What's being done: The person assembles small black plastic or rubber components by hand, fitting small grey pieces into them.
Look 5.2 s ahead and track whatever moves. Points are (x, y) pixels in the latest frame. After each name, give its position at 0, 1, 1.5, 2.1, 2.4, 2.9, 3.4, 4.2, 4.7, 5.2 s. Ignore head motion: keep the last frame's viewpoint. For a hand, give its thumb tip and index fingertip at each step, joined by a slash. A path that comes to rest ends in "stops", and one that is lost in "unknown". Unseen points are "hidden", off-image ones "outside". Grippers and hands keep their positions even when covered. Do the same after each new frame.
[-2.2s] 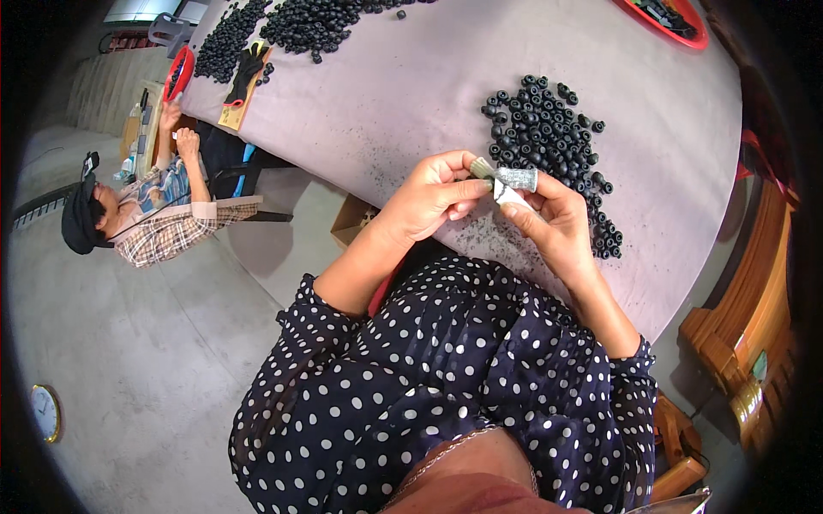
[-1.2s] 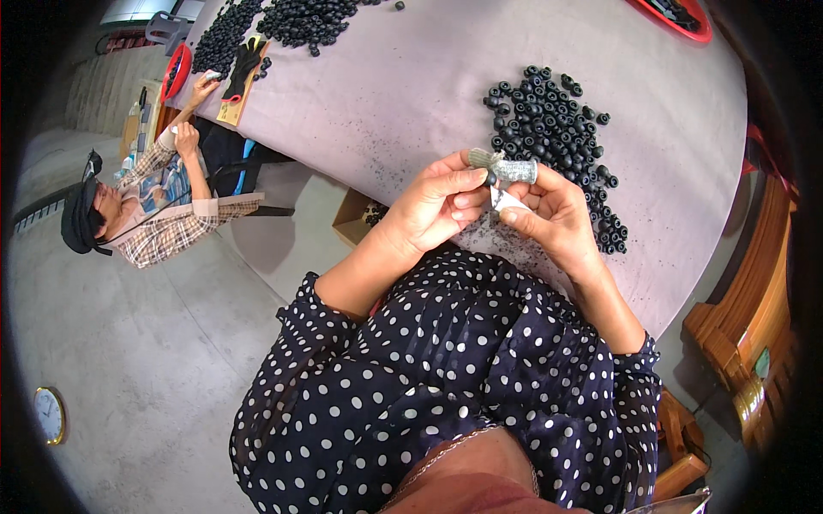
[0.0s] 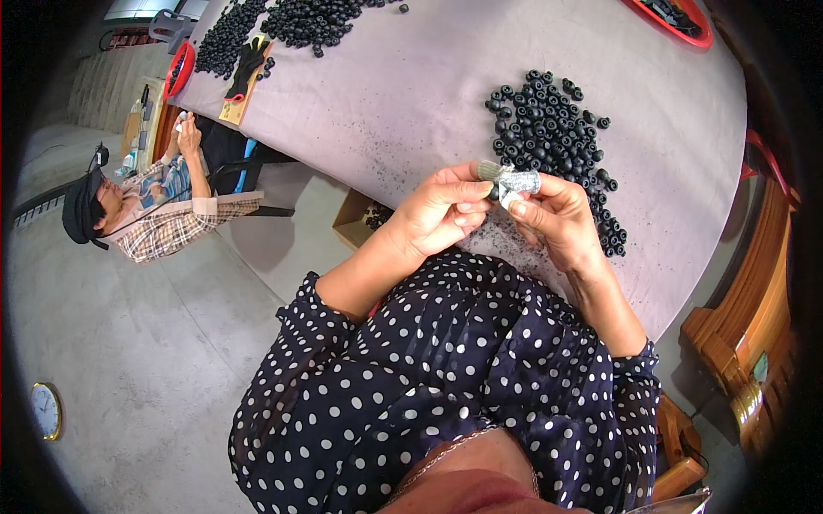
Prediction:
small blade wrapped in white tape: (509, 199) (506, 206) (522, 190) (527, 183) (547, 170) (542, 173) (524, 184) (509, 200) stops
black rubber bead: (494, 191) (491, 188) (406, 177) hidden hidden hidden hidden hidden hidden hidden
black rubber bead: hidden hidden hidden hidden hidden (494, 120) (497, 167) (498, 176) (497, 180) (497, 189)
left hand: (483, 184)/(494, 173) (481, 181)/(491, 170) (388, 163)/(420, 160) (308, 191)/(302, 188) (439, 131)/(441, 115) (493, 127)/(491, 111) (482, 162)/(491, 154) (484, 169)/(495, 161) (483, 172)/(495, 164) (484, 180)/(496, 170)
right hand: (512, 211)/(503, 183) (509, 216)/(501, 181) (520, 201)/(516, 178) (528, 192)/(525, 173) (549, 180)/(546, 161) (544, 183)/(541, 164) (527, 195)/(524, 172) (512, 211)/(509, 176) (514, 210)/(508, 176) (514, 207)/(506, 185)

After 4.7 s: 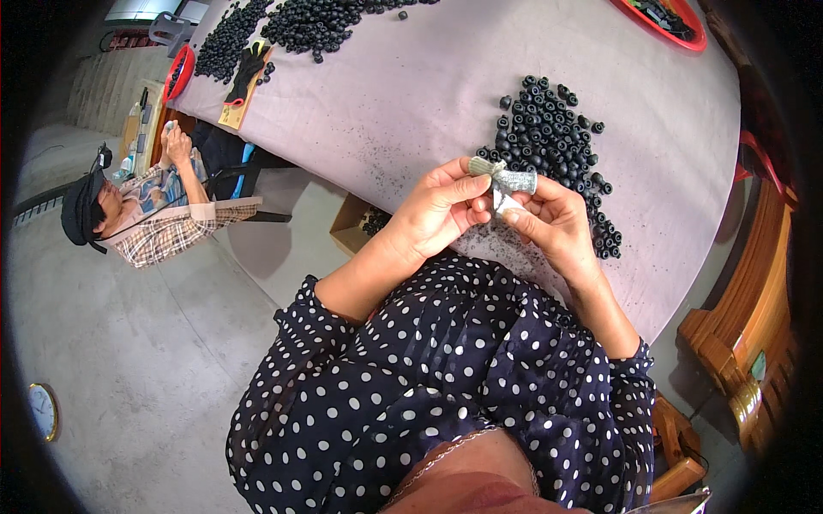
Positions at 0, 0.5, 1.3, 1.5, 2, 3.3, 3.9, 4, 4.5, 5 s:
small blade wrapped in white tape: (507, 203) (506, 204) (502, 211) (501, 210) (504, 208) (521, 193) (518, 194) (516, 194) (509, 200) (513, 192)
black rubber bead: (494, 185) (494, 194) (489, 191) (489, 190) (490, 194) (432, 158) (453, 165) hidden hidden hidden
black rubber bead: hidden (482, 153) (482, 153) (482, 153) (482, 153) (482, 153) (475, 161) (478, 167) (498, 193) (500, 194)
left hand: (480, 177)/(492, 170) (481, 185)/(493, 176) (478, 182)/(488, 175) (479, 184)/(488, 177) (478, 184)/(497, 179) (434, 139)/(457, 138) (478, 172)/(472, 162) (472, 163)/(468, 163) (491, 179)/(497, 187) (485, 189)/(501, 181)
right hand: (511, 215)/(504, 181) (511, 211)/(503, 190) (506, 217)/(499, 187) (506, 218)/(498, 188) (508, 216)/(500, 189) (522, 199)/(515, 183) (520, 202)/(515, 184) (517, 204)/(511, 185) (513, 208)/(507, 187) (516, 201)/(511, 183)

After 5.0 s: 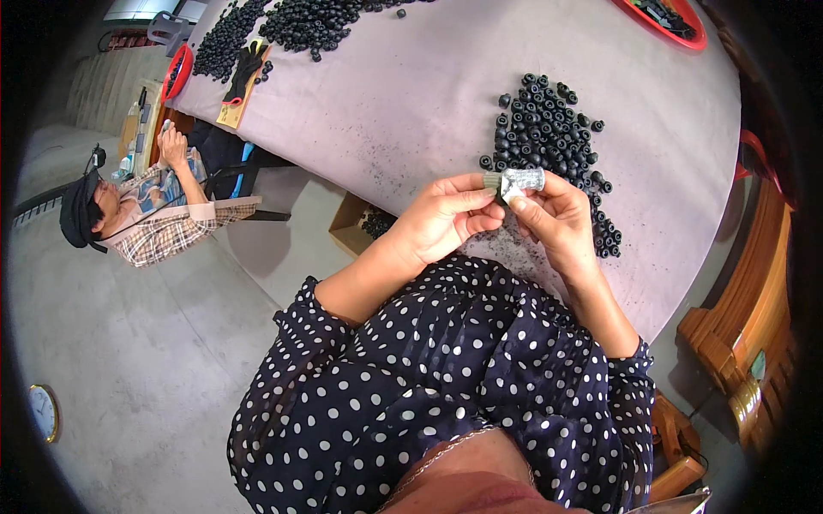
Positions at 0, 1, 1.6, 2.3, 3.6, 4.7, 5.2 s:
small blade wrapped in white tape: (512, 193) (505, 201) (499, 211) stops
black rubber bead: (499, 195) (493, 194) (484, 189) stops
left hand: (484, 189)/(500, 182) (480, 190)/(495, 185) (470, 177)/(486, 176) (473, 184)/(488, 179) (468, 186)/(481, 180) stops
right hand: (515, 202)/(510, 184) (510, 213)/(504, 188) (505, 222)/(500, 190) (501, 226)/(495, 192) stops

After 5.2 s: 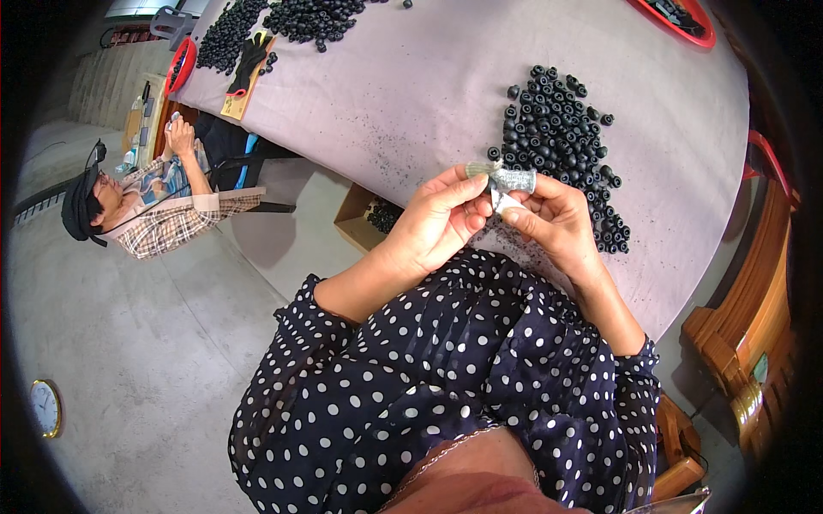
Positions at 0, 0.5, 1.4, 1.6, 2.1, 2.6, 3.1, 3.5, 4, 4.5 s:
small blade wrapped in white tape: (505, 202) (507, 203) (502, 209) (507, 207) (531, 180) (528, 183) (516, 191) (509, 197) stops
black rubber bead: (491, 182) (492, 189) (488, 191) (491, 195) (454, 156) (459, 157) hidden hidden hidden hidden
black rubber bead: (494, 153) (494, 153) (494, 153) (494, 153) (493, 152) (487, 152) (503, 184) (491, 174) (493, 179) (493, 189)
left hand: (474, 177)/(485, 174) (478, 182)/(490, 176) (476, 186)/(489, 179) (473, 186)/(490, 181) (484, 156)/(485, 146) (487, 159)/(486, 149) (503, 186)/(511, 181) (477, 167)/(491, 168) (477, 170)/(485, 175) (478, 176)/(480, 179)
right hand: (507, 216)/(501, 183) (509, 216)/(501, 190) (507, 218)/(500, 193) (508, 214)/(501, 191) (532, 188)/(528, 171) (529, 192)/(524, 172) (519, 202)/(513, 179) (514, 209)/(510, 177) (507, 211)/(505, 181) (512, 214)/(503, 186)

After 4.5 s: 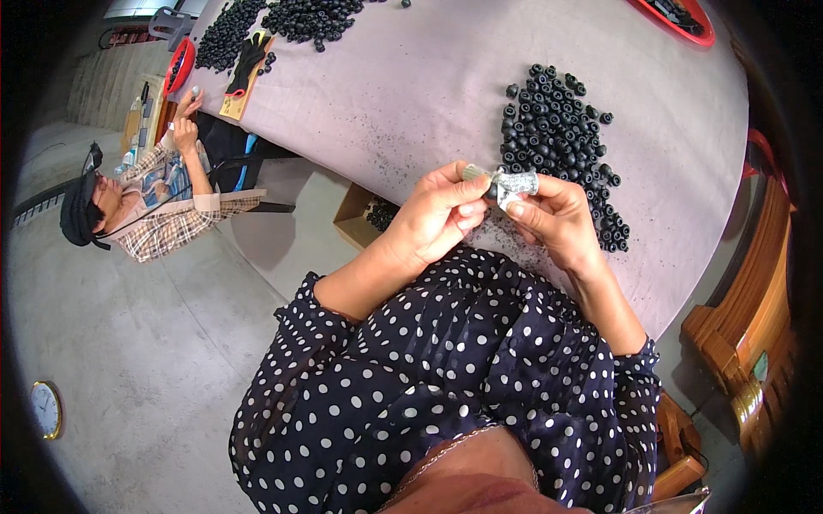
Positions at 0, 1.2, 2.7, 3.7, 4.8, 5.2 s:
small blade wrapped in white tape: (508, 200) (504, 206) (496, 239) (497, 239) (526, 216) (519, 220)
black rubber bead: (492, 189) (488, 191) (487, 217) (487, 220) (358, 220) hidden
left hand: (477, 176)/(479, 179) (475, 178)/(478, 184) (474, 205)/(489, 203) (475, 210)/(485, 208) (350, 203)/(368, 199) (297, 170)/(298, 163)
right hand: (512, 213)/(502, 185) (510, 213)/(500, 191) (499, 249)/(497, 217) (503, 250)/(499, 220) (509, 226)/(511, 212) (507, 228)/(505, 220)

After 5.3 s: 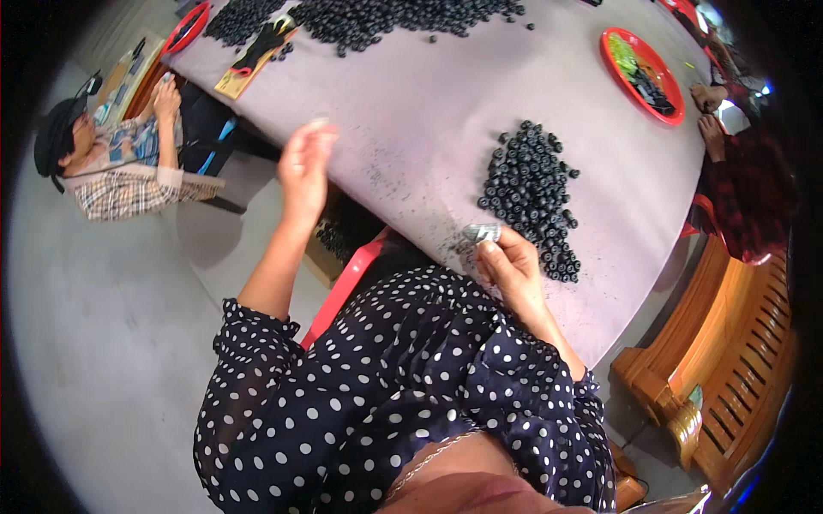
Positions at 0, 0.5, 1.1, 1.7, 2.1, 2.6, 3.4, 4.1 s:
small blade wrapped in white tape: (487, 239) (539, 245) (550, 203) (622, 192) (604, 209) (618, 211) (572, 215) (559, 228)
small pile of black rubber parts: (530, 188) (526, 196) (521, 203) (516, 178) (519, 163) (517, 158) (546, 156) (546, 156)
black rubber bead: hidden hidden hidden hidden hidden hidden (571, 193) (557, 207)
left hand: (330, 141)/(329, 129) (562, 150)/(566, 142) (534, 157)/(537, 149) (542, 289)/(554, 279) (544, 236)/(552, 230) (576, 179)/(583, 174) (568, 185)/(568, 190) (553, 194)/(551, 200)
right hand: (482, 247)/(473, 241) (544, 253)/(540, 237) (551, 209)/(556, 201) (620, 195)/(619, 187) (604, 212)/(603, 201) (618, 216)/(617, 206) (577, 224)/(582, 206) (556, 233)/(564, 211)

